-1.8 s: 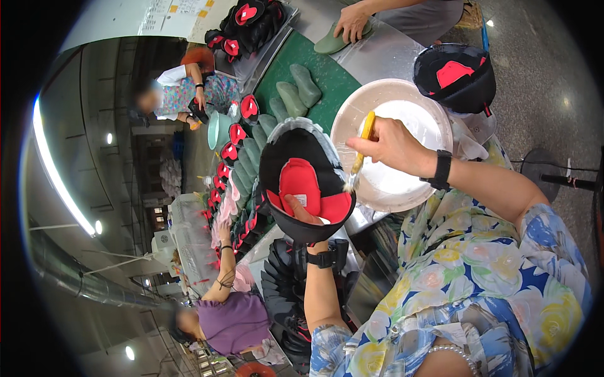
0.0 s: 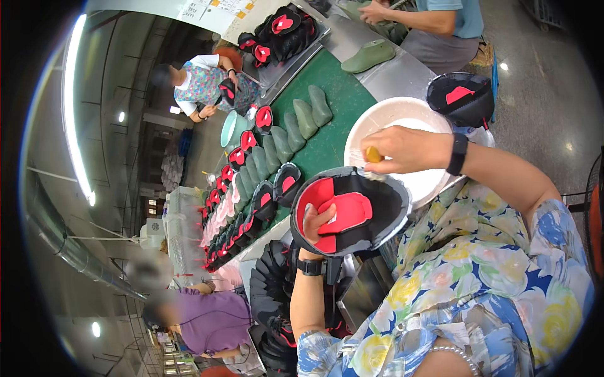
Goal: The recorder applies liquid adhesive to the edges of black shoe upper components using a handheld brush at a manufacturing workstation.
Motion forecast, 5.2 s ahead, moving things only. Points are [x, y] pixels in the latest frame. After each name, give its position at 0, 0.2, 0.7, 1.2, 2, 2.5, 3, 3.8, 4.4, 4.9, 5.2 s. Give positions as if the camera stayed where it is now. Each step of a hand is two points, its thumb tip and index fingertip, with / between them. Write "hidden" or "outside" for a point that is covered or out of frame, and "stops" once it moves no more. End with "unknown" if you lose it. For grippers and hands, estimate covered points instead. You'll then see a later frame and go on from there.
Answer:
yellow-handled glue brush: [374, 158] [386, 150] [390, 148] [409, 147] [409, 170] [428, 161] [418, 169] [409, 155] [388, 109] [391, 150] [389, 119]
black shoe upper with red lining: [349, 212] [338, 208] [313, 184] [300, 164] stops
black shoe upper with red lining: hidden hidden hidden hidden [305, 255] [287, 230] [310, 226] [296, 224] [345, 152] [341, 142] [348, 157]
left hand: [335, 211]/[330, 196] [318, 204]/[312, 192] [302, 193]/[294, 184] [314, 180]/[298, 180] [349, 270]/[334, 242] [280, 238]/[276, 229] [321, 252]/[318, 232] [263, 245]/[249, 238] [308, 178]/[320, 165] [328, 169]/[349, 158] [317, 178]/[338, 168]
right hand: [368, 170]/[373, 158] [379, 160]/[384, 148] [389, 151]/[393, 142] [410, 143]/[413, 140] [408, 163]/[410, 161] [427, 155]/[429, 152] [417, 162]/[420, 160] [410, 165]/[409, 157] [377, 112]/[392, 105] [379, 140]/[390, 147] [385, 122]/[389, 115]

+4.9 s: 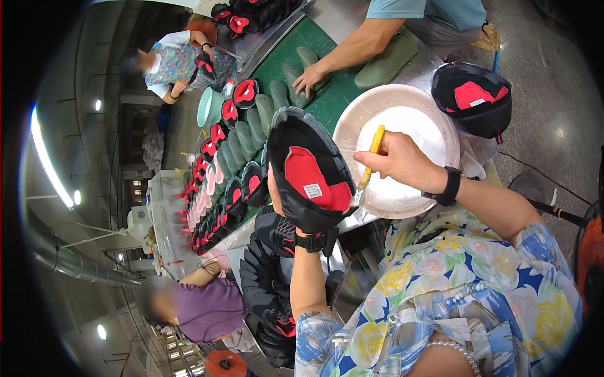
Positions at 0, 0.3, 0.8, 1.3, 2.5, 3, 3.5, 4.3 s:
yellow-handled glue brush: [370, 165] [370, 135] [337, 157] [367, 142] [367, 194] [405, 141] [414, 131] [393, 123]
black shoe upper with red lining: [310, 172] [319, 189] [342, 200] [340, 199] [319, 183] [296, 140] [293, 144] [293, 144]
black shoe upper with red lining: [278, 234] [278, 234] [278, 234] [278, 234] [278, 234] [278, 234] [283, 213] [285, 225]
left hand: [300, 179]/[323, 168] [289, 189]/[311, 178] [328, 195]/[346, 185] [323, 201]/[327, 190] [304, 197]/[299, 189] [302, 162]/[292, 158] [284, 211]/[281, 193] [271, 232]/[257, 229]
right hand: [357, 156]/[370, 158] [364, 141]/[370, 129] [331, 171]/[333, 157] [359, 153]/[366, 142] [369, 188]/[371, 178] [406, 137]/[409, 132] [413, 126]/[415, 122] [393, 128]/[396, 122]

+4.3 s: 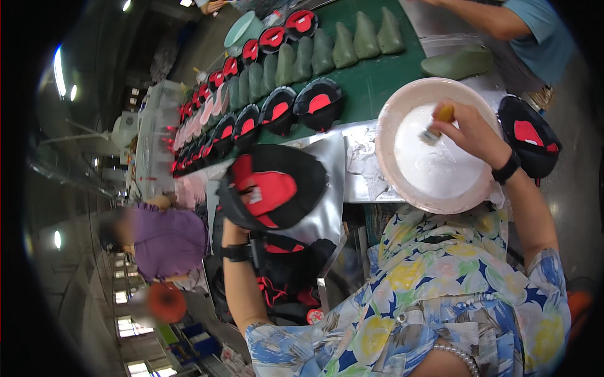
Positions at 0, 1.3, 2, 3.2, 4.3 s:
yellow-handled glue brush: [437, 124] [439, 126] [406, 124] [417, 180] [459, 142]
black shoe upper with red lining: [274, 187] [355, 137] [393, 186] [346, 142] [346, 96]
left hand: [253, 189]/[239, 180] [318, 139]/[304, 121] [370, 177]/[370, 161] [315, 152]/[310, 136] [305, 132]/[309, 121]
right hand: [435, 129]/[440, 125] [440, 120]/[441, 119] [397, 133]/[406, 119] [415, 189]/[420, 179] [462, 136]/[465, 133]

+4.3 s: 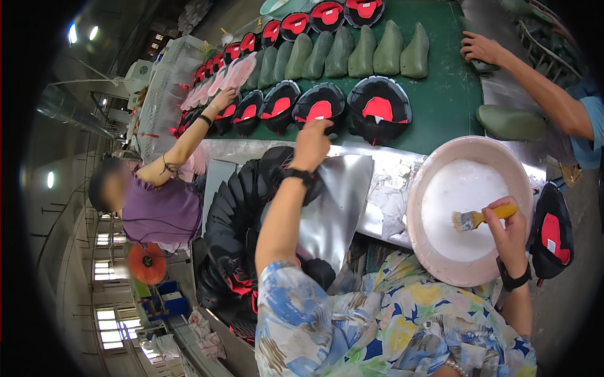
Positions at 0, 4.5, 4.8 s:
yellow-handled glue brush: [483, 217] [474, 247] [503, 212]
right hand: [488, 212]/[492, 210] [466, 256]/[476, 243] [495, 216]/[505, 208]

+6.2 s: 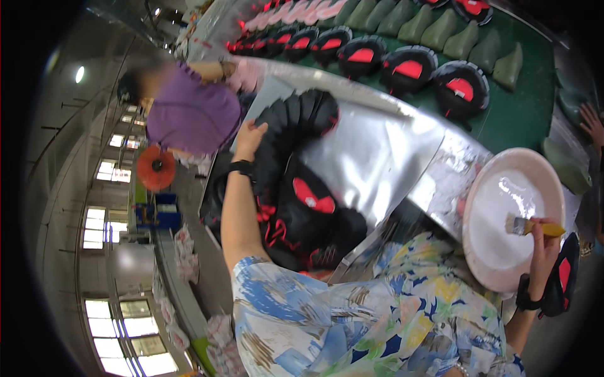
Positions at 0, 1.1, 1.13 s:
yellow-handled glue brush: [533, 227] [506, 195] [501, 197]
left hand: [265, 125]/[252, 117] [282, 114]/[276, 91] [289, 116]/[283, 93]
right hand: [539, 226]/[540, 220] [505, 198]/[512, 194] [497, 202]/[505, 196]

